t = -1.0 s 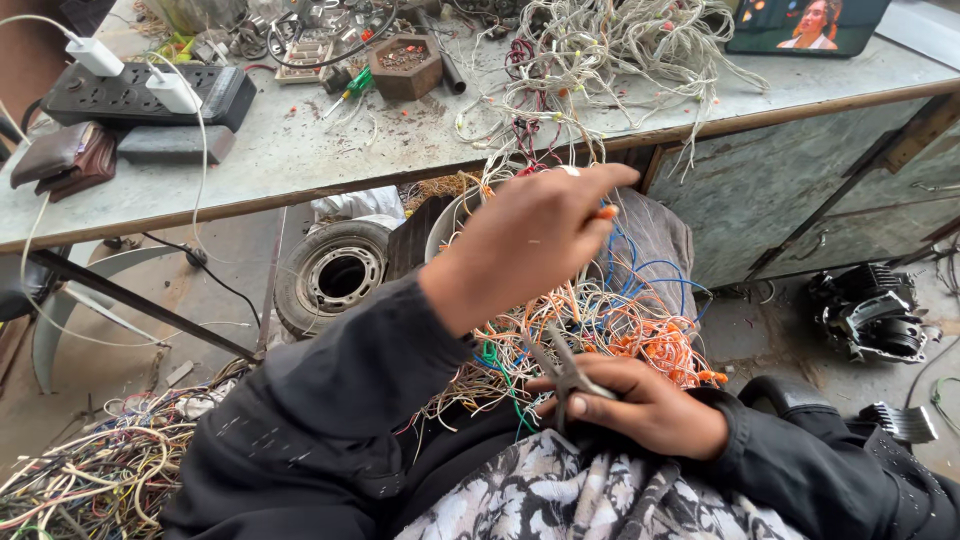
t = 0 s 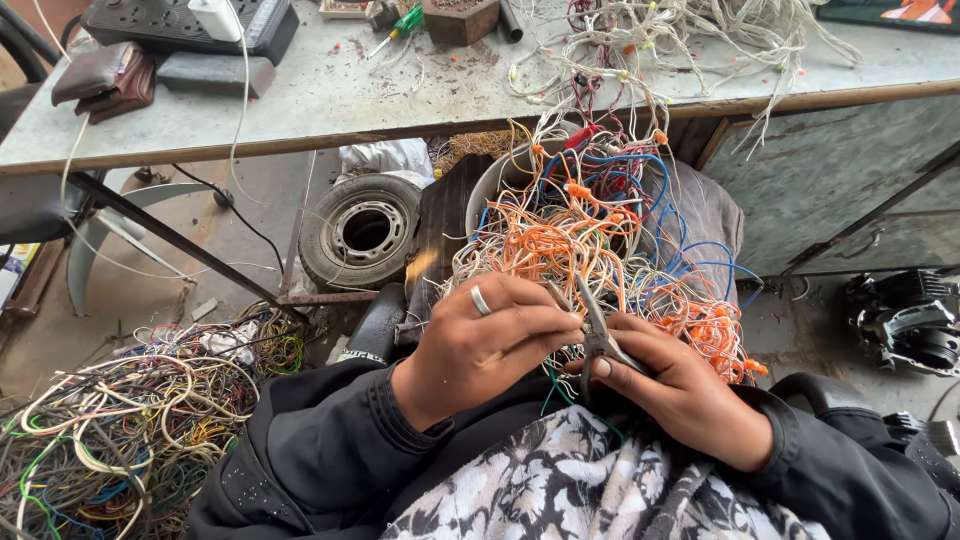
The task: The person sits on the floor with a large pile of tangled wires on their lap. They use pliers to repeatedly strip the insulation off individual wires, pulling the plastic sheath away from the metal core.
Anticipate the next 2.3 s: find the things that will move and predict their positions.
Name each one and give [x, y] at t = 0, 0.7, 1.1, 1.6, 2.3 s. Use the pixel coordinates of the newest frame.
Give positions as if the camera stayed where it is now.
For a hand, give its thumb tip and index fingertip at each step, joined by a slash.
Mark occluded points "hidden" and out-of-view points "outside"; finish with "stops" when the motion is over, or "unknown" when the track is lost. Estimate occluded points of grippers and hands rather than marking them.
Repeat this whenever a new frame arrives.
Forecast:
metal pliers: [598, 339] [592, 340] [596, 343] [592, 348] [606, 368]
thin orange and white wire: [578, 318] [575, 318] [581, 323] [580, 344] [593, 359]
left hand: [570, 338]/[571, 318] [566, 351]/[575, 324] [553, 358]/[581, 330] [554, 385]/[579, 363] [571, 406]/[599, 398]
right hand: [595, 369]/[573, 363] [590, 372]/[566, 363] [595, 380]/[574, 347] [597, 384]/[567, 346] [587, 423]/[575, 394]

